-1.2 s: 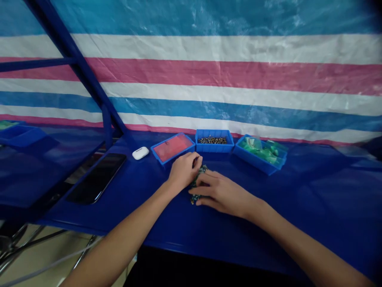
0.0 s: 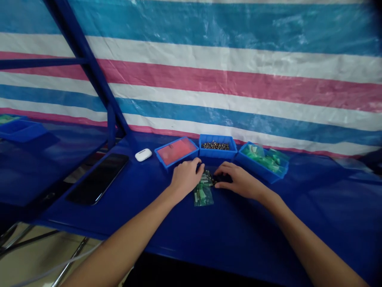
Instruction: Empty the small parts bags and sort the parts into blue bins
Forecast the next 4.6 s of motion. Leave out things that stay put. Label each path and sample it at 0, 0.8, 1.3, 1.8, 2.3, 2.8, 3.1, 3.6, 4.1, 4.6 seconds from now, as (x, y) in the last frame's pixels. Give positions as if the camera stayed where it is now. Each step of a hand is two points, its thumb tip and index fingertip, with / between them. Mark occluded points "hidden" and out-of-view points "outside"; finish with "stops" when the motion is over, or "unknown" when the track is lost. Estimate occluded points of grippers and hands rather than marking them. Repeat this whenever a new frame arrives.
left hand: (204, 166)/(201, 163) (204, 164)/(202, 163) (210, 169)/(206, 171) (206, 162)/(203, 163) (204, 160)/(201, 163) (204, 161)/(201, 164) (204, 161)/(201, 164) (205, 164)/(204, 164) stops
right hand: (216, 187)/(215, 179) (222, 158)/(219, 155) (215, 185)/(215, 181) (228, 166)/(225, 162) (219, 174)/(212, 170) (220, 171)/(219, 169) (226, 163)/(224, 160) (219, 178)/(216, 177) (221, 176)/(217, 176) (227, 154)/(226, 146)

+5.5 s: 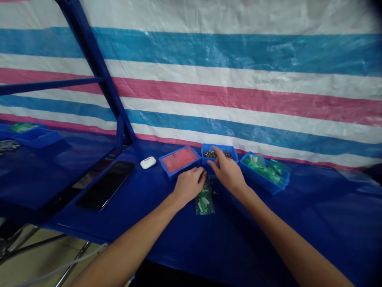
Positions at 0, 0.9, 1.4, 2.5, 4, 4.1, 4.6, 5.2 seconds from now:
small clear bag of green parts: (205, 205) (205, 205) (205, 205) (205, 205) (205, 206) (208, 205) (245, 159) (278, 167)
right hand: (212, 162)/(213, 150) (229, 184)/(226, 178) (224, 166)/(223, 162) (228, 165)/(231, 158) (202, 220)/(203, 195) (204, 220)/(208, 198) (248, 162)/(246, 156) (285, 166)/(285, 171)

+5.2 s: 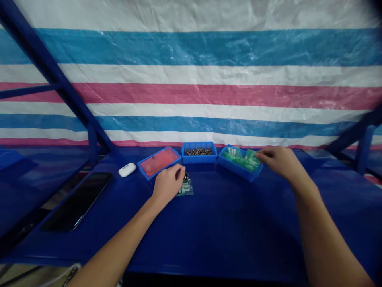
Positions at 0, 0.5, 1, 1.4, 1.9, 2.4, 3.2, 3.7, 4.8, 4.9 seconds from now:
left hand: (184, 169)/(183, 173) (186, 174)/(184, 176) (181, 168)/(181, 169) (186, 170)/(185, 172) (195, 180)/(198, 175) (193, 179)/(196, 172) (192, 178)/(196, 170) (193, 179)/(196, 172) (179, 166)/(183, 165) (180, 167)/(184, 167)
right hand: (256, 154)/(258, 159) (253, 159)/(261, 160) (197, 180)/(195, 176) (199, 179)/(196, 180) (201, 177)/(195, 177) (199, 178)/(194, 177) (197, 180)/(191, 175) (199, 178)/(192, 176) (201, 156)/(204, 160) (197, 169)/(201, 171)

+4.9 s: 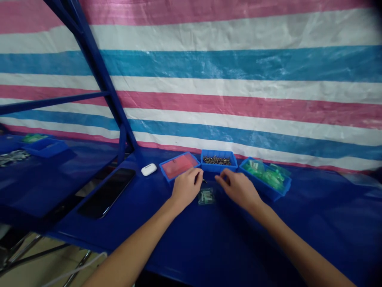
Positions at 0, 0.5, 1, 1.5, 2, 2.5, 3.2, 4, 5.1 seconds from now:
small clear bag of green parts: (207, 197) (211, 196) (262, 171) hidden hidden hidden hidden hidden hidden
left hand: (200, 173)/(203, 173) (205, 177)/(208, 177) (207, 179)/(210, 181) (195, 179)/(198, 175) (199, 183)/(201, 182) (200, 185)/(207, 185) (205, 195)/(206, 189) (209, 191)/(212, 185) (213, 190)/(221, 182)
right hand: (217, 176)/(220, 180) (215, 197)/(215, 193) (266, 167)/(264, 168) (237, 176)/(231, 169) (209, 187)/(204, 182) (206, 193)/(203, 191) (206, 189)/(205, 185) (214, 186)/(211, 188) (215, 187)/(215, 192)

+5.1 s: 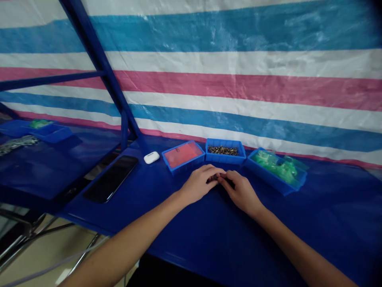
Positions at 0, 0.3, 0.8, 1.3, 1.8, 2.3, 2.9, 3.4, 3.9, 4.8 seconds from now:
blue plastic bin for red bags: (183, 157) (183, 157) (183, 157) (183, 157) (183, 157) (183, 157) (183, 157) (195, 175) (209, 169) (161, 173)
blue plastic bin for green bags: (276, 171) (276, 171) (276, 171) (276, 171) (276, 171) (276, 171) (271, 170) (261, 188) (244, 176) (289, 193)
stack of red plastic bags: (183, 154) (183, 154) (183, 154) (183, 154) (183, 154) (183, 154) (182, 153) (203, 175) (203, 179) (202, 186)
pile of green plastic bags: (278, 167) (278, 167) (278, 167) (278, 167) (278, 167) (278, 167) (275, 167) (260, 183) (230, 186) (249, 202)
left hand: (218, 181)/(227, 174) (218, 180)/(228, 171) (221, 179)/(226, 153) (217, 177)/(220, 170) (220, 174)/(218, 156) (219, 176)/(210, 187) (181, 171)/(161, 144) (200, 196)/(203, 170) (207, 199)/(235, 196) (165, 195)/(161, 171)
right hand: (220, 179)/(220, 184) (219, 178)/(215, 179) (223, 171)/(221, 178) (228, 167)/(227, 159) (221, 180)/(217, 183) (226, 178)/(224, 168) (277, 179)/(289, 165) (266, 204)/(285, 182) (251, 213)/(226, 203) (291, 223)/(285, 203)

